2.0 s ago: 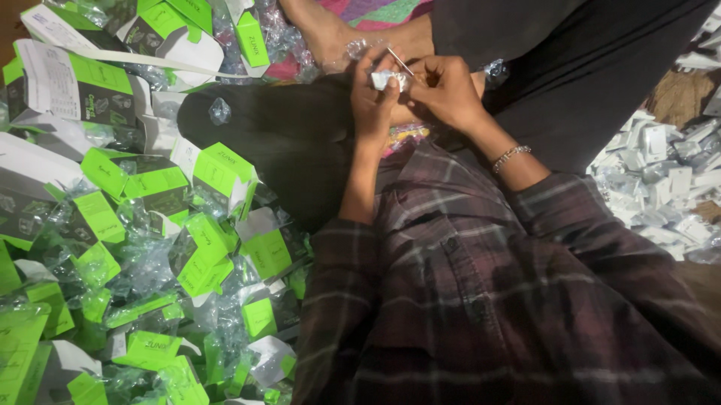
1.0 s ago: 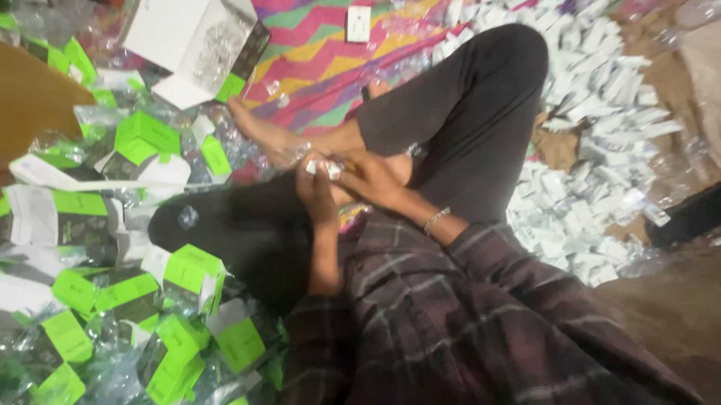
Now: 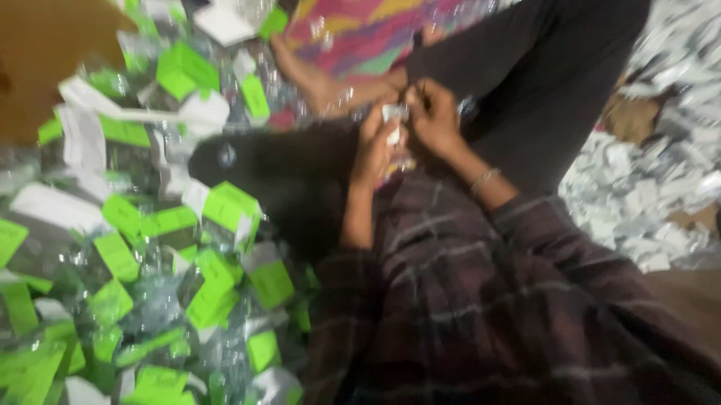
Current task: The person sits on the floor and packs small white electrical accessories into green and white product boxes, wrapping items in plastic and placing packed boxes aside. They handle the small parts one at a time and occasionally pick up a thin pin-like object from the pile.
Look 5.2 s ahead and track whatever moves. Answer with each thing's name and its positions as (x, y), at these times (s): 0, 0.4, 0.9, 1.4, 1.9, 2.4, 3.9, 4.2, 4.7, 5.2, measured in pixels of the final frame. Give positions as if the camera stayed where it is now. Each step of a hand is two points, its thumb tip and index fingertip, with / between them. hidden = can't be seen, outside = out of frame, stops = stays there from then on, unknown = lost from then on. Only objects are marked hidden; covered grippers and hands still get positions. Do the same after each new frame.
thin screwdriver with yellow handle: (409, 85) (403, 96) (394, 109) (397, 65) (400, 13) (316, 42) (343, 27) (338, 23) hidden hidden
small white switch: (393, 116) (394, 127) (393, 130) (405, 125) (410, 123) hidden hidden (442, 128) (439, 126) (436, 123)
clear plastic wrapper: (397, 113) (402, 115) (389, 120) (402, 111) (416, 101) hidden hidden (452, 121) (448, 119) (443, 116)
left hand: (395, 120)/(396, 99) (394, 125)/(407, 100) (389, 111)/(398, 112) (399, 98)/(405, 90) (408, 95)/(416, 93) (416, 118)/(418, 106) (442, 129)/(438, 115) (445, 131)/(445, 120) (444, 132)/(440, 123) (441, 123)/(432, 111)
right hand: (408, 94)/(410, 103) (411, 95)/(412, 99) (396, 122)/(394, 107) (429, 74)/(428, 77) (387, 29)/(383, 33) (311, 57)/(306, 44) (339, 33)/(341, 24) (352, 49)/(348, 48) outside outside

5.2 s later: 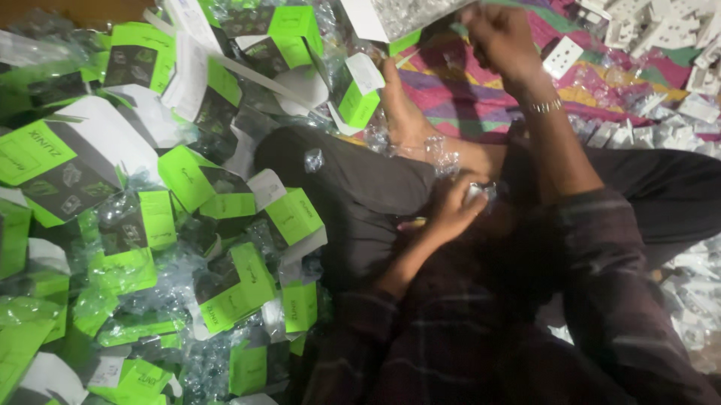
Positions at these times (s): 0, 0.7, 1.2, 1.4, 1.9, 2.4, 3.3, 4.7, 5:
thin screwdriver with yellow handle: hidden hidden (462, 163) (466, 181) (447, 190) (429, 199) hidden (399, 215) (395, 213)
small white switch: (478, 194) (440, 154) hidden hidden hidden (433, 206) (443, 158) hidden hidden
clear plastic wrapper: (488, 191) (436, 150) (428, 152) (425, 153) (404, 150) (382, 147) hidden (216, 219) (190, 211)
left hand: (483, 196)/(481, 181) (433, 136)/(433, 127) (424, 139)/(422, 125) (432, 149)/(428, 137) (364, 136)/(364, 133) (394, 139)/(390, 127) (440, 192)/(444, 156) (209, 195)/(214, 196) (190, 188)/(192, 192)
right hand: (462, 15)/(469, 38) (440, 169)/(444, 145) (460, 177)/(462, 165) (463, 195)/(470, 182) (418, 219)/(422, 215) (431, 217)/(431, 199) (467, 144)/(440, 142) (420, 214)/(407, 215) (418, 211)/(405, 215)

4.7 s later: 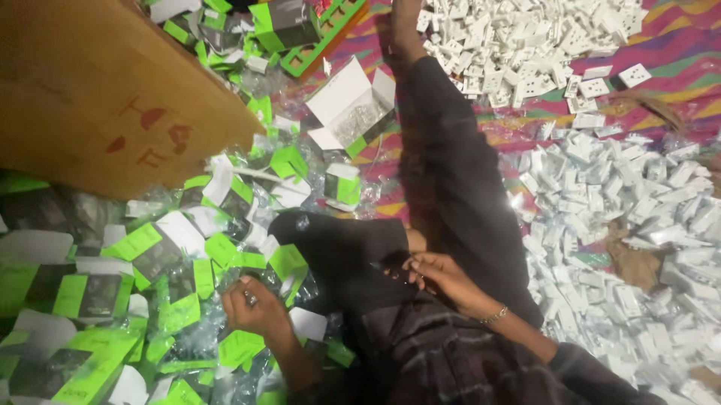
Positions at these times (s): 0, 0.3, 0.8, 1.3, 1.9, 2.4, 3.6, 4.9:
thin screwdriver with yellow handle: (397, 271) (392, 270) (428, 235) (416, 238) (427, 229) (416, 245) hidden hidden
clear plastic wrapper: (248, 296) (232, 301) (227, 296) hidden hidden hidden hidden hidden
left hand: (241, 276)/(246, 279) (232, 282)/(234, 286) (225, 283)/(224, 283) (216, 285)/(213, 284) (224, 283)/(208, 284) (254, 298)/(263, 283) (388, 254)/(391, 251) (345, 169)/(347, 169)
right hand: (412, 265)/(404, 270) (410, 263)/(402, 270) (424, 247)/(415, 236) (418, 242)/(414, 247) (420, 242)/(426, 228) (428, 256)/(424, 246) (547, 291)/(572, 272) (564, 275)/(582, 276)

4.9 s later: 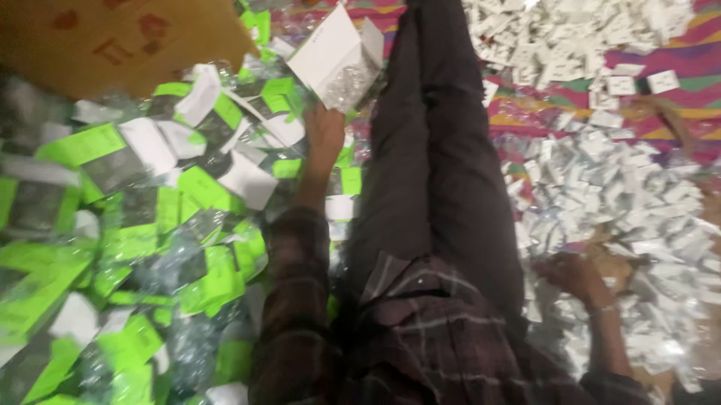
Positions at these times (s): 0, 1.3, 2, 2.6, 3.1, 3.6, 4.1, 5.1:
thin screwdriver with yellow handle: hidden hidden (453, 236) (440, 240) (443, 229) (446, 218) (449, 207) (444, 197)
small white switch: hidden (439, 202) (439, 224) (441, 226) (434, 233) (430, 228) (433, 208) (420, 198)
clear plastic wrapper: hidden (439, 202) (439, 224) (441, 226) (434, 233) (430, 228) (435, 209) (432, 202)
left hand: (341, 118)/(342, 120) (428, 187)/(443, 179) (430, 199)/(452, 212) (432, 206)/(447, 217) (418, 207)/(430, 198) (418, 205)/(437, 203) (436, 213)/(433, 191) (433, 202)/(428, 188)
right hand: (532, 267)/(546, 270) (508, 220)/(520, 221) (462, 246)/(459, 236) (447, 246)/(451, 251) (439, 243)/(437, 227) (437, 245)/(445, 237) (443, 214)/(450, 214) (440, 202)/(440, 201)

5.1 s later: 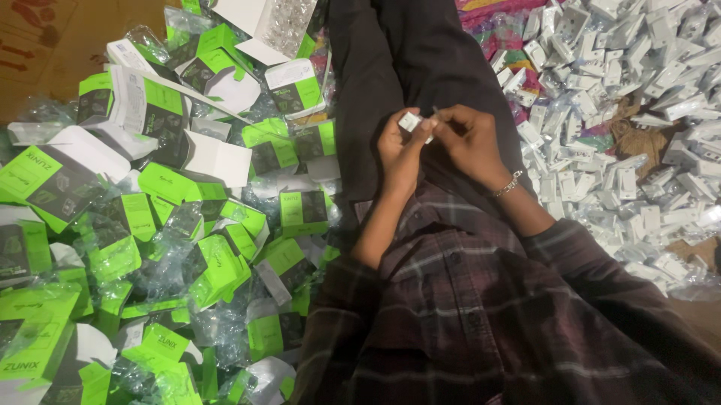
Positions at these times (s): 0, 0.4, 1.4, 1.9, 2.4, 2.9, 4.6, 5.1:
thin screwdriver with yellow handle: (437, 115) (460, 97) (479, 90) (510, 80) (502, 97) (475, 108) (398, 65) hidden
small white switch: (412, 123) (425, 125) (440, 101) (456, 105) (457, 108) (446, 125) (443, 160) (413, 135)
clear plastic wrapper: (426, 124) (441, 108) (453, 102) (477, 95) (474, 116) (465, 118) hidden (443, 127)
left hand: (427, 123)/(419, 108) (433, 126)/(417, 100) (436, 127)/(434, 108) (452, 118)/(449, 100) (457, 121)/(453, 101) (457, 123)/(454, 110) (453, 126)/(455, 130) (402, 106)/(414, 103)
right hand: (433, 121)/(434, 121) (448, 99)/(445, 112) (466, 89)/(466, 97) (494, 78)/(491, 79) (483, 107)/(494, 83) (469, 115)/(467, 104) (375, 20)/(375, 9) (432, 142)/(433, 122)

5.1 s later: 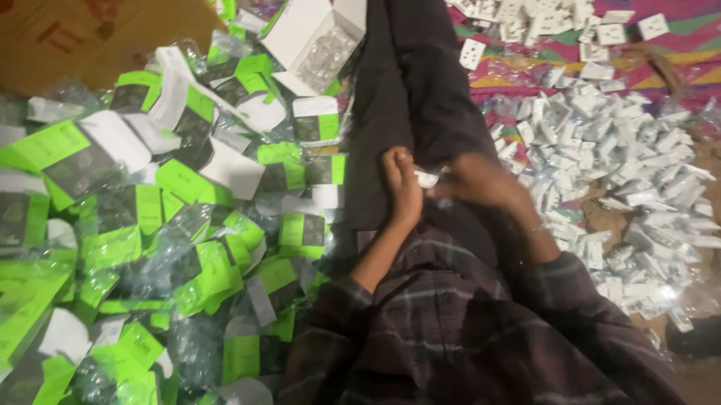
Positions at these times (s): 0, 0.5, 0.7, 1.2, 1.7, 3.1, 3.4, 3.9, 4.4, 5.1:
thin screwdriver with yellow handle: hidden hidden hidden hidden hidden hidden hidden hidden (538, 216) (524, 184)
small white switch: (426, 178) (479, 203) (479, 203) (479, 203) (499, 233) hidden hidden hidden hidden hidden
small white switch: hidden hidden hidden hidden hidden hidden hidden hidden (478, 187) (420, 166)
clear plastic wrapper: (439, 180) (472, 159) (445, 182) hidden hidden hidden hidden hidden hidden hidden
left hand: (405, 155)/(415, 155) (410, 160)/(428, 160) (416, 162)/(433, 164) (418, 162)/(434, 165) (418, 164)/(430, 166) (381, 168)/(400, 164) (129, 214)/(157, 167) (393, 149)/(404, 150) (448, 185)/(442, 159) (404, 154)/(427, 157)
right hand: (429, 191)/(431, 174) (469, 167)/(470, 170) (452, 201)/(448, 187) (492, 253)/(502, 240) (508, 236)/(500, 234) (509, 206)/(525, 189) (524, 203)/(531, 194) (507, 219)/(520, 206) (544, 190)/(530, 182) (543, 175)/(532, 166)

